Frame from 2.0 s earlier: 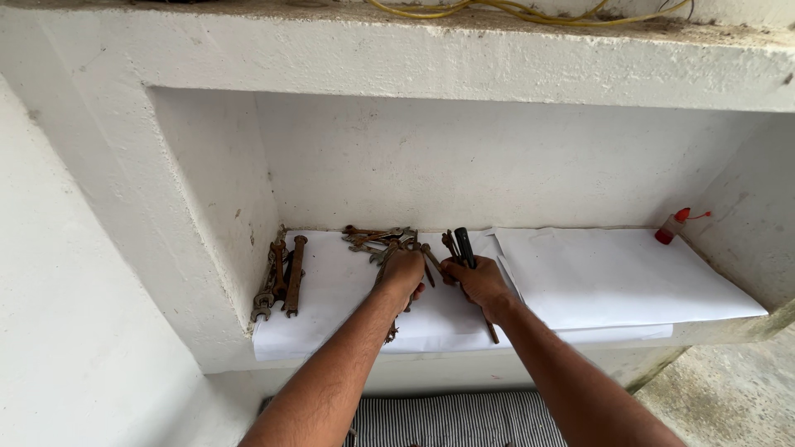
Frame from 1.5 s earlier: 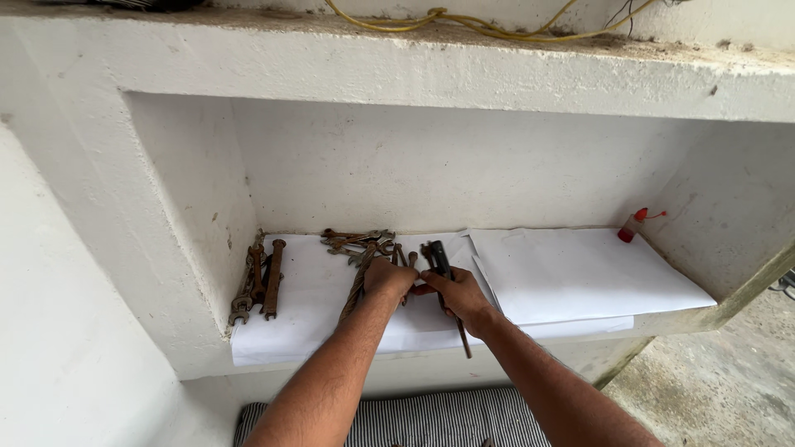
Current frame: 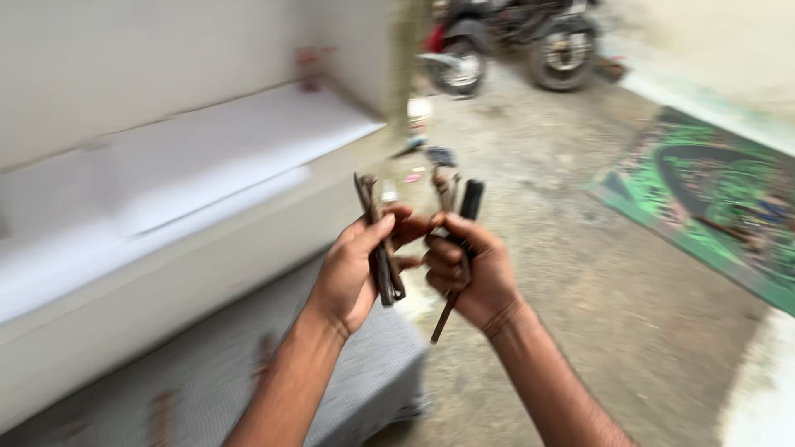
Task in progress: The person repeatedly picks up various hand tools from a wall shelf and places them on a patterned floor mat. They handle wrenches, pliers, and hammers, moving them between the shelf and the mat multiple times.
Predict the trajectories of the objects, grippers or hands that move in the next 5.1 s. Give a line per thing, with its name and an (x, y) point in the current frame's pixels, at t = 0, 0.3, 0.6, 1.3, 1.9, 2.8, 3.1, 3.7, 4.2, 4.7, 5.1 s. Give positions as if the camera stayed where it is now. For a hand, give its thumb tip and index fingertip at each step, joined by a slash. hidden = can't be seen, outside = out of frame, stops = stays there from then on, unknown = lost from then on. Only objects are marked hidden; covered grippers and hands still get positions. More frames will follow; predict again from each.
bunch of black-handled screwdriver and rusty rods: (457, 242) (532, 273) (565, 247) (729, 156) outside outside outside outside outside outside outside
bunch of thin metal chisels and punches: (379, 241) (465, 260) (507, 241) (685, 157) (751, 100) outside outside outside outside outside (786, 142)
left hand: (383, 219)/(408, 213) (485, 227)/(501, 235) (521, 215)/(546, 212) (717, 132)/(728, 140) (782, 79)/(783, 84) outside outside outside outside outside (792, 142)/outside
right hand: (452, 214)/(439, 223) (521, 246)/(505, 262) (566, 229)/(546, 241) (731, 154)/(713, 160) outside/(793, 93) outside outside outside outside outside outside

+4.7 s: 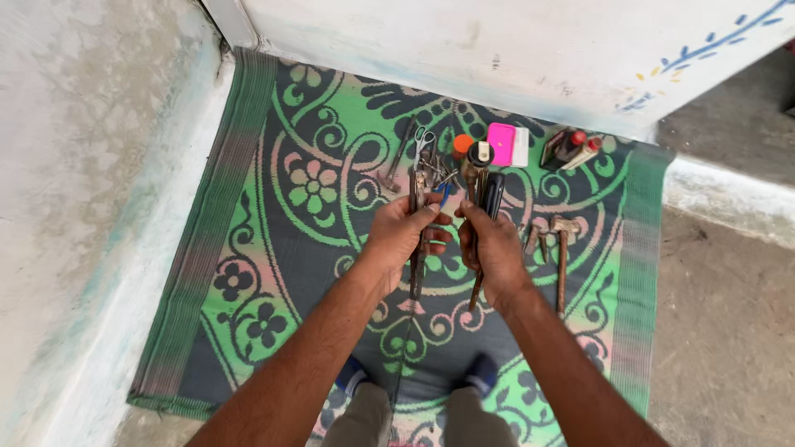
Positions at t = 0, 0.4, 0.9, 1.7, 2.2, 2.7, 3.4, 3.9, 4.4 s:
bunch of black-handled screwdriver and rusty rods: (484, 230) (411, 207) (405, 236) (403, 245) (399, 243) (393, 222) (393, 222) (393, 222) hidden
bunch of thin metal chisels and punches: (416, 232) (390, 222) (390, 244) (382, 246) (376, 246) (374, 227) (374, 227) (374, 227) hidden
left hand: (432, 210)/(439, 204) (396, 216)/(400, 202) (393, 236)/(393, 232) (385, 247)/(374, 227) (378, 254)/(368, 240) (389, 232)/(387, 222) (451, 227)/(455, 219) outside outside
right hand: (467, 209)/(461, 223) (405, 201)/(401, 209) (399, 229)/(401, 234) (404, 243)/(411, 233) (400, 248)/(407, 234) (397, 224)/(402, 216) (516, 214)/(506, 207) outside outside

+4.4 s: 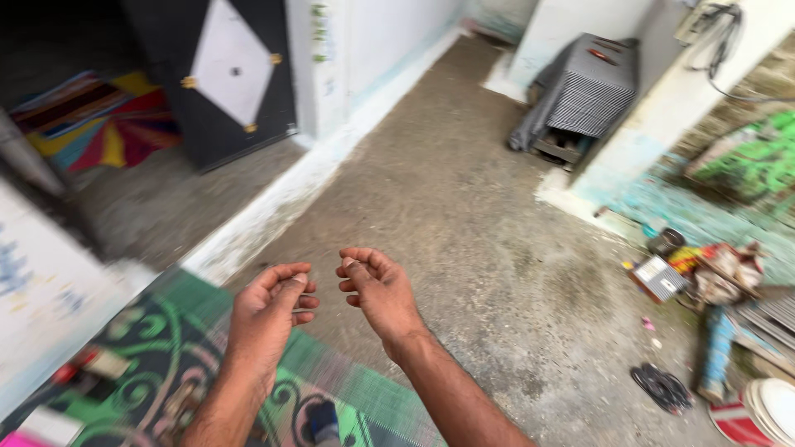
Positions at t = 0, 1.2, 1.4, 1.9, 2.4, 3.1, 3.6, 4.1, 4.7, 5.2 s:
rusty flat chisel: hidden (599, 38) (599, 38) (599, 38) (599, 38) (599, 38) (599, 38) (599, 38) (599, 38) (646, 111)
orange-handled pliers: hidden (597, 48) (597, 48) (597, 48) (597, 48) (597, 48) (597, 48) (597, 48) (597, 48) (653, 121)
left hand: (299, 277)/(308, 268) (507, 25)/(509, 31) (507, 11)/(509, 16) outside outside outside outside (709, 19)/(710, 25) (656, 97)/(659, 101) (648, 108)/(654, 108)
right hand: (349, 261)/(340, 256) (537, 30)/(530, 34) (542, 13)/(536, 17) outside outside outside outside (732, 3)/(730, 10) (677, 79)/(676, 87) (648, 117)/(654, 124)

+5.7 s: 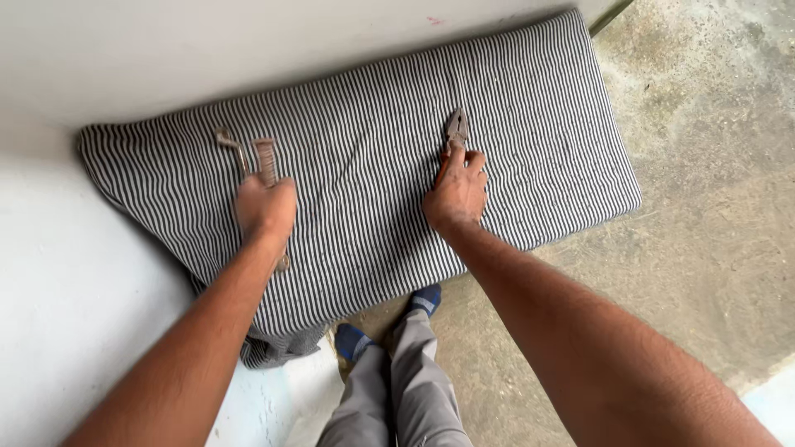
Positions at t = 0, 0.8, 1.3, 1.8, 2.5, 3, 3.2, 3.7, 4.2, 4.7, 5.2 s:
rusty flat chisel: (272, 202) (289, 234) (387, 339) outside outside outside outside outside outside outside outside
offset ring spanner: (242, 176) (293, 232) outside hidden hidden outside outside outside outside outside outside
orange-handled pliers: (452, 161) (431, 181) (403, 286) outside outside outside outside outside outside outside outside
left hand: (283, 188)/(279, 190) (308, 211)/(302, 212) (419, 282)/(422, 279) outside outside outside outside outside outside outside outside
right hand: (439, 201)/(456, 145) (406, 200)/(453, 163) (391, 378)/(449, 274) outside outside outside outside outside outside outside outside

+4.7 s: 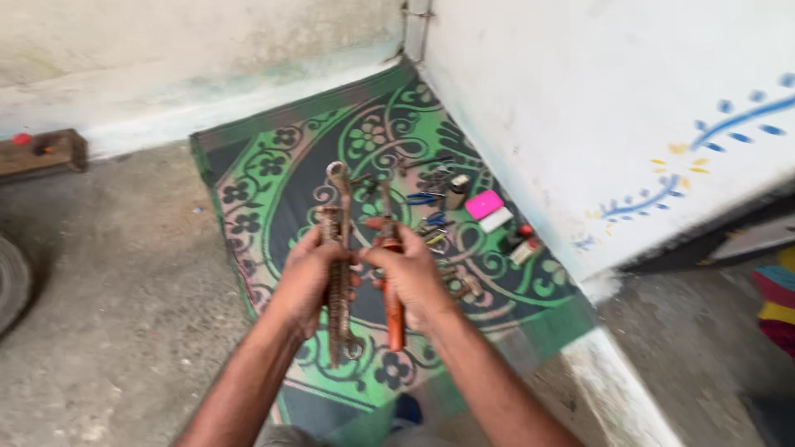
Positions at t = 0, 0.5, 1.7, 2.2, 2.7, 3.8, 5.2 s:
rusty flat chisel: (334, 286) (315, 97) (395, 142) (368, 219) (364, 224) (379, 209) hidden
offset ring spanner: (345, 258) (329, 87) (404, 143) (375, 217) (371, 224) (383, 213) hidden
orange-handled pliers: (391, 267) (357, 97) (408, 145) (382, 227) (378, 233) (388, 213) (388, 213)
left hand: (339, 263)/(346, 249) (337, 77)/(343, 82) (408, 145)/(411, 153) (379, 218)/(379, 223) (369, 229)/(370, 227) (371, 220)/(378, 219) (459, 118)/(467, 129)
right hand: (360, 265)/(363, 241) (344, 91)/(355, 82) (401, 149)/(411, 151) (380, 228)/(389, 230) (374, 238)/(388, 237) (376, 222)/(388, 218) (459, 123)/(476, 129)

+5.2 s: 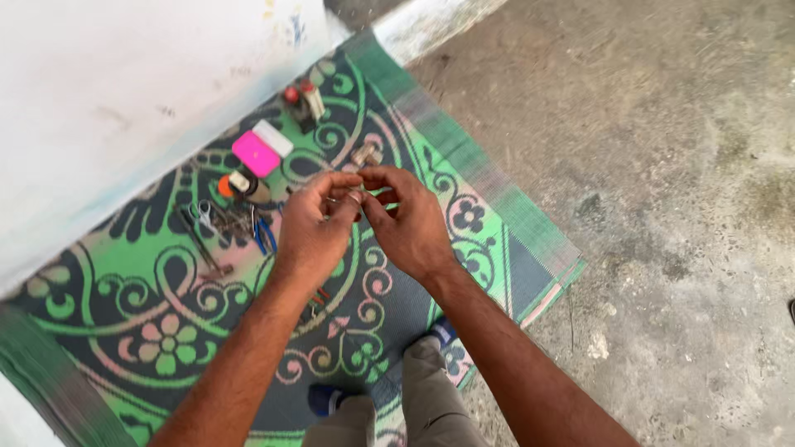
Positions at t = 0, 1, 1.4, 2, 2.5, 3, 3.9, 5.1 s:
left hand: (356, 200)/(360, 190) outside outside outside outside outside outside outside
right hand: (365, 200)/(365, 177) outside outside outside outside outside outside outside

